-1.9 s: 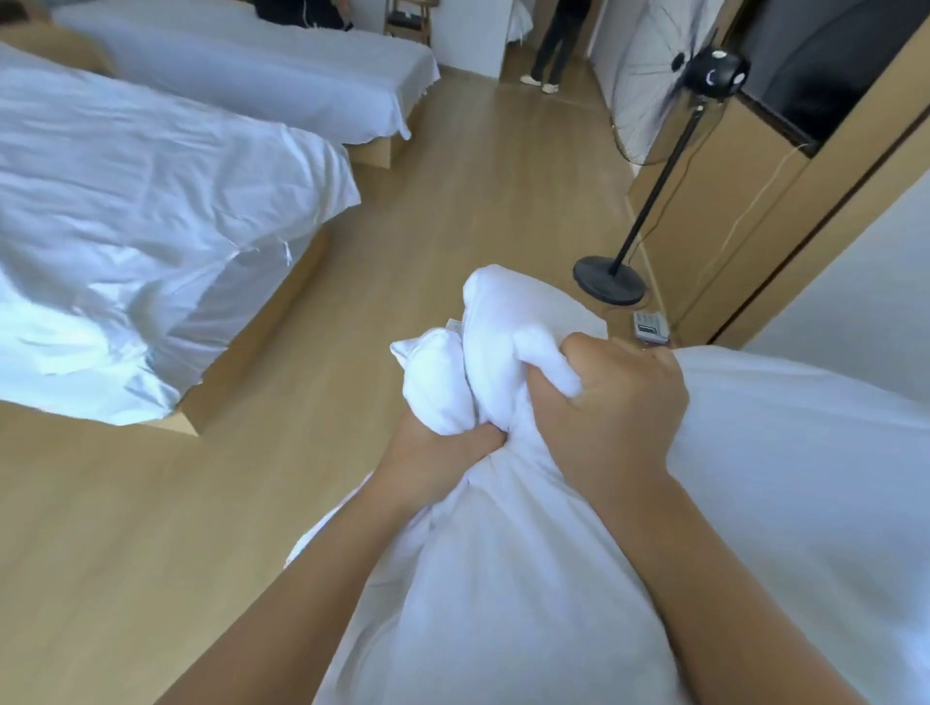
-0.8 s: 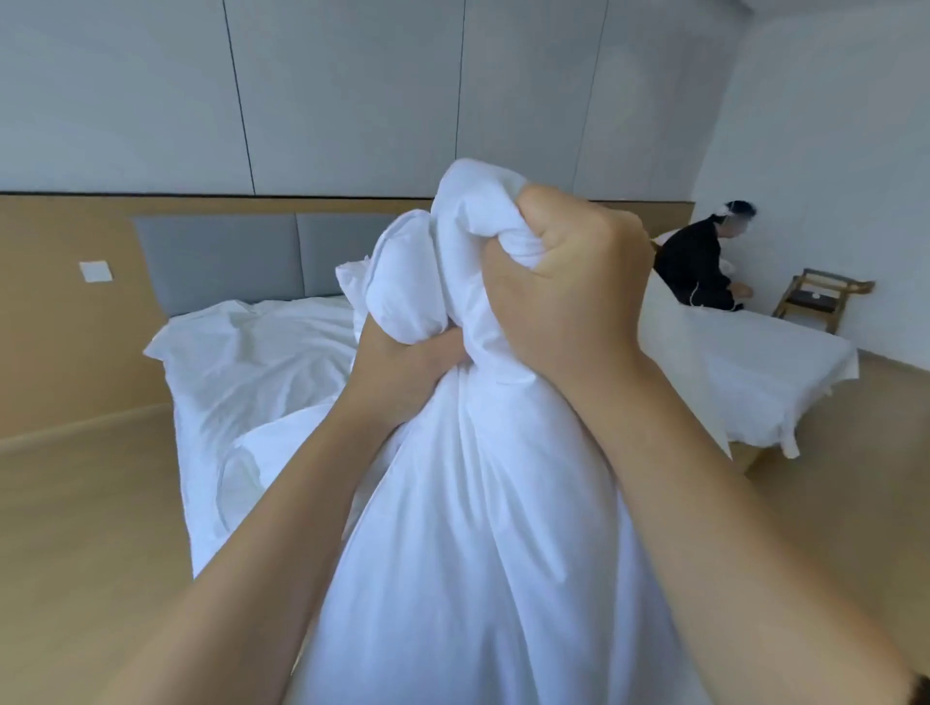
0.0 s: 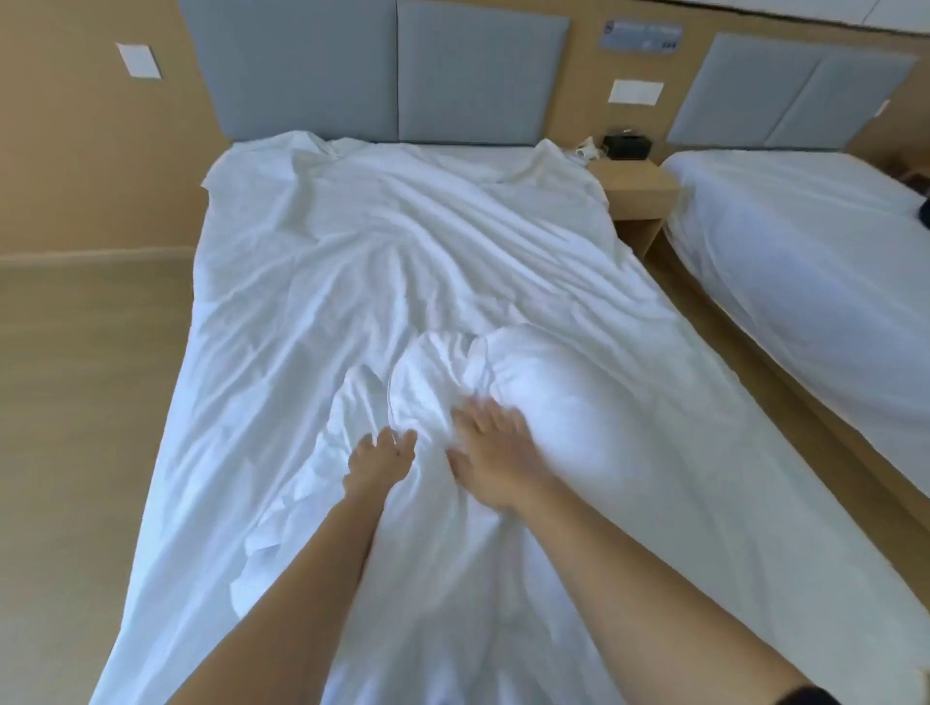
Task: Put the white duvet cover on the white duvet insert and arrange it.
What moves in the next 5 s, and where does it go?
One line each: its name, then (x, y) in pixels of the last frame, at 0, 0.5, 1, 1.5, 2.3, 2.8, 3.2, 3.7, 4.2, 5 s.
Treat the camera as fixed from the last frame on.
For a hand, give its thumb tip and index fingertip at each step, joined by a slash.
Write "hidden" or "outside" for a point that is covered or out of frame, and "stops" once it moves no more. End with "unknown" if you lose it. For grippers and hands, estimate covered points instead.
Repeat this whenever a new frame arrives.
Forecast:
white quilted duvet insert: (465, 538) (518, 518) (532, 600) (430, 613) (409, 594) (477, 420) (549, 369) (553, 411) (540, 412) (524, 390)
left hand: (379, 408)/(381, 417) (477, 387)/(447, 338) (471, 472)/(419, 440) (312, 630)/(289, 632) (322, 566)/(290, 559) (482, 324)/(433, 267) (465, 171)/(422, 88) (449, 410)/(472, 294) (411, 435)/(457, 334) (441, 381)/(414, 339)
right hand: (450, 442)/(463, 397) (560, 387)/(589, 357) (448, 533)/(470, 513) (386, 473)/(398, 445) (387, 490)/(391, 476) (512, 217)/(526, 206) (563, 82)/(576, 53) (480, 392)/(480, 367) (562, 457)/(570, 379) (539, 372)/(542, 364)

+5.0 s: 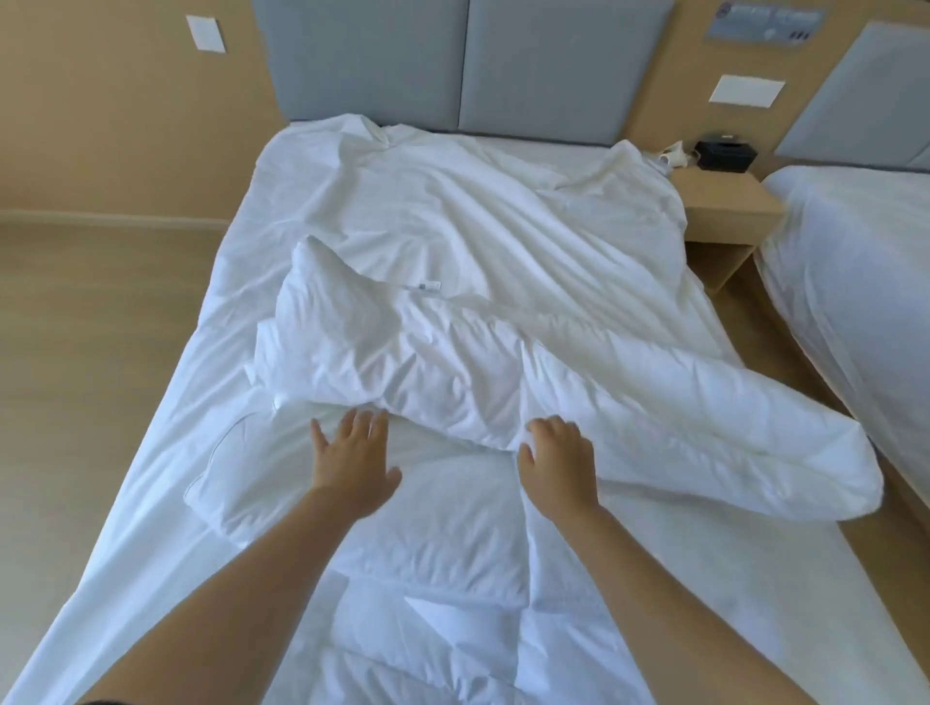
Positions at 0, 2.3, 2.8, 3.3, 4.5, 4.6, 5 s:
white quilted duvet insert: (487, 501) hidden (529, 581) (579, 550) (534, 554) (534, 554) (528, 500)

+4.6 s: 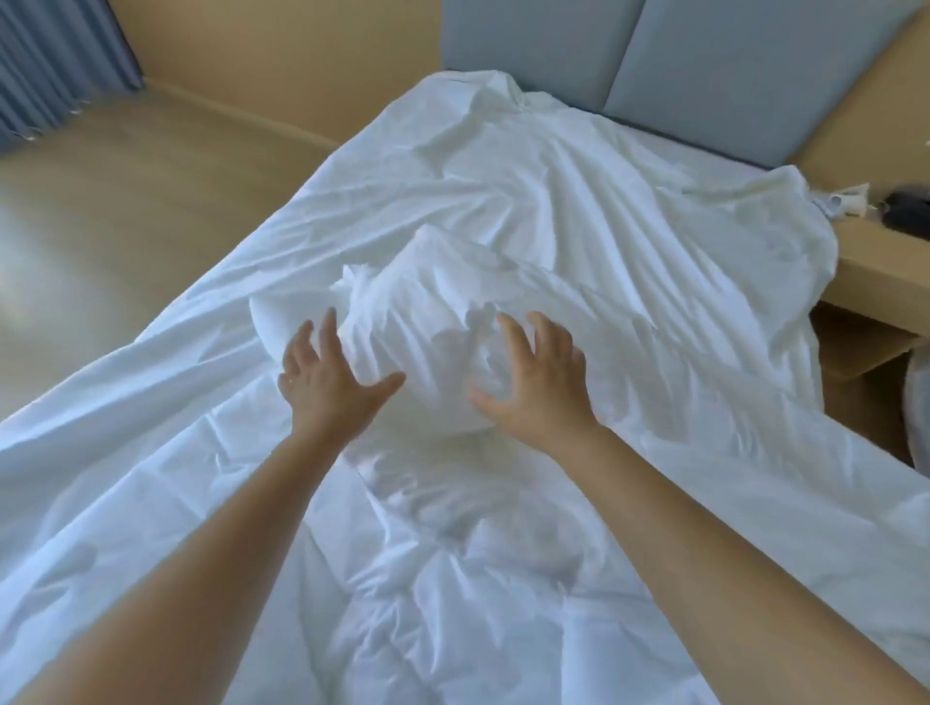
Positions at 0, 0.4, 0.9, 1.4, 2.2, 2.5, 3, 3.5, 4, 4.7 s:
white quilted duvet insert: (465, 509) (497, 470) (549, 516) (518, 505) (300, 527) (233, 524) outside (418, 538) (418, 538) (595, 490)
left hand: (396, 372)/(323, 309) (520, 368)/(516, 323) (608, 382)/(601, 320) (505, 332)/(493, 341) outside outside unknown
right hand: (468, 391)/(501, 313) (543, 327)/(543, 303) (687, 478)/(691, 482) (628, 385)/(648, 374) (121, 472)/(132, 297) (135, 363)/(161, 341) unknown

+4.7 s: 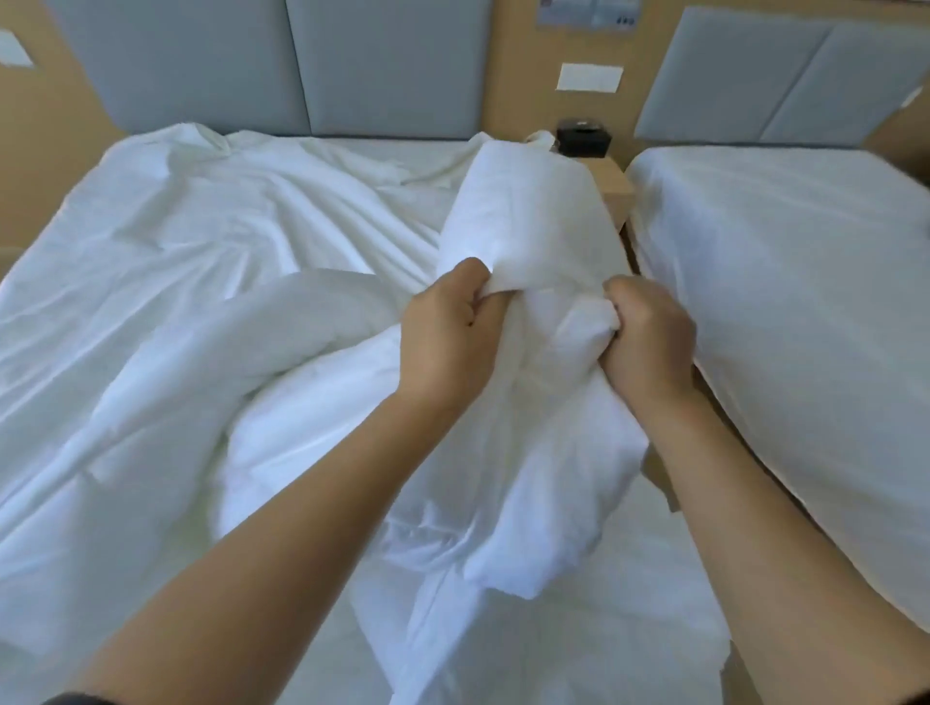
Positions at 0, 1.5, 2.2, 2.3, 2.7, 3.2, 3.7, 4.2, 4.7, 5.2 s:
white quilted duvet insert: (421, 465) (291, 611) (181, 626) (189, 629) (112, 695) outside outside (132, 683) outside outside
white duvet cover: (247, 233) (247, 233) (247, 233) (247, 233) (247, 233) outside outside outside outside outside
left hand: (496, 282)/(466, 312) outside outside outside outside outside outside outside outside outside
right hand: (607, 318)/(608, 327) (82, 612)/(99, 619) outside outside outside outside outside outside outside outside

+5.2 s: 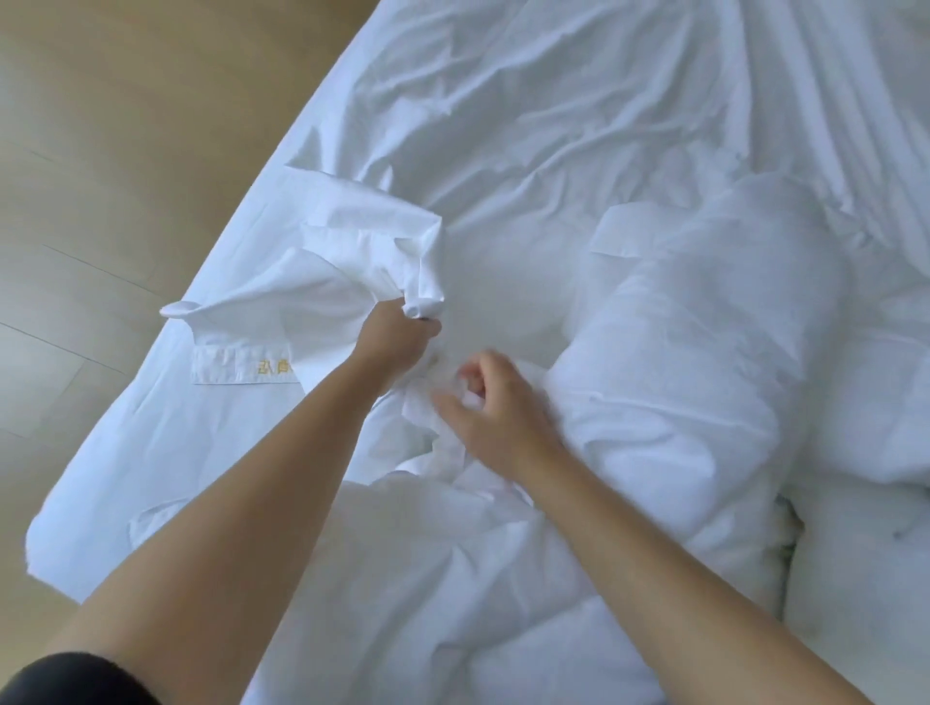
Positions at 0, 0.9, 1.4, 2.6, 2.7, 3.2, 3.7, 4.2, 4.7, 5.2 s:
white quilted duvet insert: (639, 509) (694, 441) (743, 369) (723, 276) (649, 271) (710, 329) (755, 366) (805, 446) (929, 548) outside
white duvet cover: (523, 174) (631, 101) outside (660, 25) (617, 31) (729, 178) stops
left hand: (433, 327)/(437, 320) (491, 181)/(503, 167) outside outside/(477, 27) (487, 91)/(448, 127) (647, 204)/(572, 186) (707, 308)/(695, 298) (715, 370)/(738, 334) outside/(903, 285) (882, 492)/outside
right hand: (430, 392)/(454, 364) (469, 342)/(472, 356) (623, 95)/(638, 110) (528, 68)/(555, 75) (565, 175)/(603, 145) (612, 241)/(604, 285) (701, 202)/(712, 162) (749, 309)/(741, 346) (927, 442)/(900, 438) outside

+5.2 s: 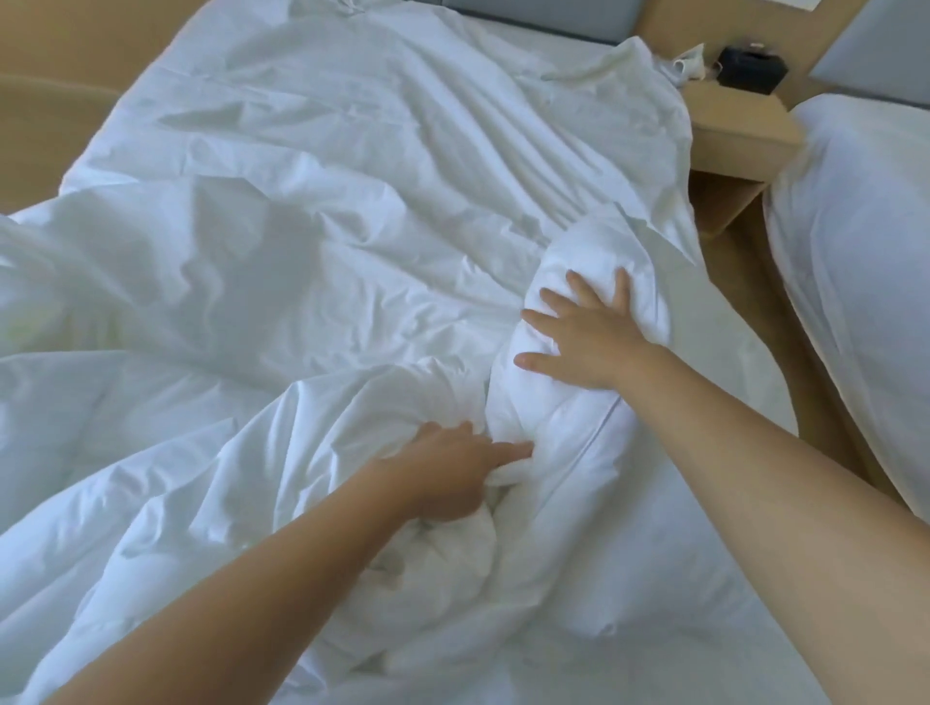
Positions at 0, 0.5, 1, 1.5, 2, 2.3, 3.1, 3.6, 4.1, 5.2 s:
white quilted duvet insert: (509, 523) (447, 612) (552, 587) (575, 599) (556, 623) (579, 630) (607, 651) (598, 694) (471, 667) (460, 688)
white duvet cover: (349, 233) (349, 233) (349, 233) (349, 233) (349, 233) (349, 233) (349, 233) (349, 233) (349, 233) (493, 357)
left hand: (476, 469)/(536, 435) (514, 491)/(524, 433) (626, 448)/(551, 381) (636, 567)/(587, 468) (653, 644)/(619, 540) (632, 572)/(600, 504) (614, 526)/(611, 519) (603, 634)/(566, 579) (616, 680)/(589, 601) (648, 627)/(613, 551)
right hand: (515, 351)/(521, 311) (587, 486)/(609, 527) (611, 558)/(623, 566) (589, 414)/(588, 369) (570, 472)/(592, 489) (617, 510)/(642, 539) (551, 481)/(568, 495) (628, 609)/(682, 666) (555, 528)/(548, 498) (594, 448)/(609, 451)

